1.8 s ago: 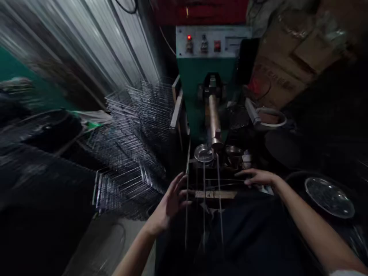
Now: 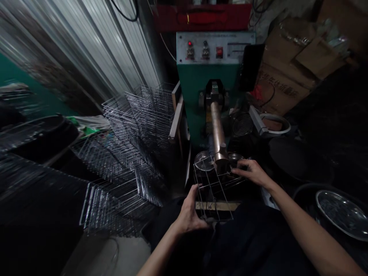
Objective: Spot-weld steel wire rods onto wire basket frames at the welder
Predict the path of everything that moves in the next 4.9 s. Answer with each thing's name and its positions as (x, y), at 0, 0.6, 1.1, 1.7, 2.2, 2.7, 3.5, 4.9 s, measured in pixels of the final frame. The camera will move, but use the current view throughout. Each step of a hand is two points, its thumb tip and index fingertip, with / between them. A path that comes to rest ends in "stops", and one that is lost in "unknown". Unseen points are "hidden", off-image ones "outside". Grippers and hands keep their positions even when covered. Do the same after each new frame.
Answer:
steel wire basket frame: (216, 189) (216, 185) (216, 185) (215, 181) (214, 176) (215, 176) (227, 259) outside
left hand: (209, 224)/(200, 185) (208, 218)/(200, 181) (209, 217)/(201, 180) (211, 213)/(200, 179) (209, 205)/(201, 174) (210, 202)/(203, 173) unknown
right hand: (232, 170)/(237, 174) (231, 167)/(235, 170) (242, 168)/(243, 169) (236, 170)/(242, 172) (233, 164)/(239, 167) (233, 162)/(239, 166) (251, 191)/(242, 184) (238, 193)/(232, 192)

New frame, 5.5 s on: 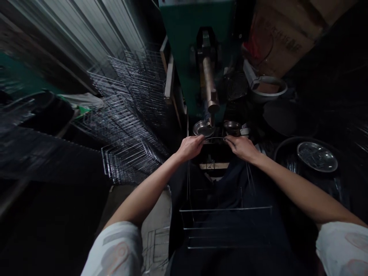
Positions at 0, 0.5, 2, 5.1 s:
steel wire basket frame: (223, 201) (221, 195) (225, 181) (205, 152)
left hand: (203, 141)/(204, 142) (203, 138)/(203, 139) (201, 129)/(203, 132) (205, 177)/(190, 153)
right hand: (226, 142)/(223, 139) (224, 137)/(223, 139) (222, 128)/(221, 133) unknown

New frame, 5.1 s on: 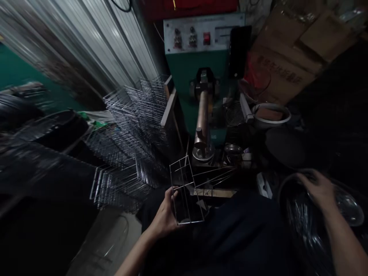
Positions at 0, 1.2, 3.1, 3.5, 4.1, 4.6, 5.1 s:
steel wire basket frame: (194, 188) (185, 175) (186, 178) (176, 172) (172, 163) (166, 158) (166, 151)
left hand: (190, 221)/(177, 188) (179, 203)/(170, 174) (179, 206)/(171, 175) (167, 210)/(156, 173) (154, 202)/(139, 162) (148, 197)/(131, 155) (150, 194)/(135, 150)

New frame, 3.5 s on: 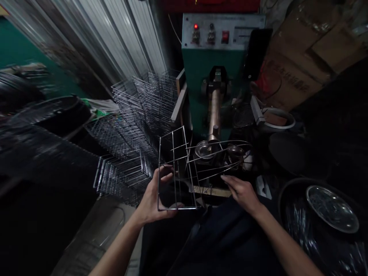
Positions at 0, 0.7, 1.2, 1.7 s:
steel wire basket frame: (187, 167) (183, 159) (178, 152) (179, 146)
left hand: (179, 203)/(170, 166) (168, 194)/(157, 154) (163, 189)/(150, 146) (165, 186)/(154, 142)
right hand: (230, 185)/(219, 179) (222, 170)/(211, 165) (221, 167)/(210, 161) (226, 164)/(218, 159)

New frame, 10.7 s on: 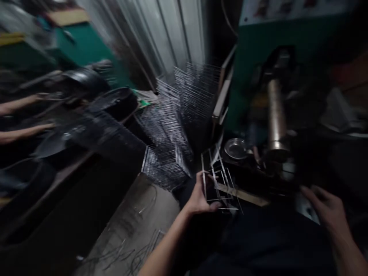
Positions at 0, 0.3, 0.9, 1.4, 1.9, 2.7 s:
steel wire basket frame: (221, 182) (230, 180) (247, 182) (249, 178) (251, 171) (252, 165)
left hand: (222, 206)/(210, 175) (226, 218)/(211, 176) (239, 218)/(230, 179) (238, 207)/(232, 172) (238, 199)/(234, 166) (241, 189)/(236, 158)
right hand: (300, 187)/(311, 200) (308, 181)/(323, 197) (301, 181)/(320, 195) (287, 173)/(303, 183) (284, 164)/(300, 175) (284, 158)/(298, 167)

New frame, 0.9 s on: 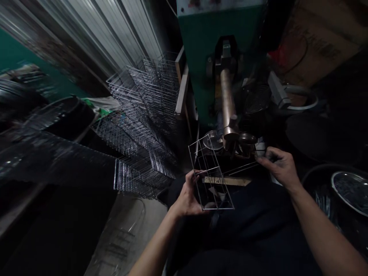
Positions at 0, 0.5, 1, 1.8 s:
steel wire basket frame: (215, 171) (219, 166) (221, 159) (222, 153)
left hand: (214, 206)/(200, 172) (215, 195)/(203, 165) (215, 187)/(205, 159) (216, 178)/(206, 151)
right hand: (255, 158)/(271, 165) (247, 153)/(261, 159) (245, 146)/(259, 152) (245, 140)/(257, 146)

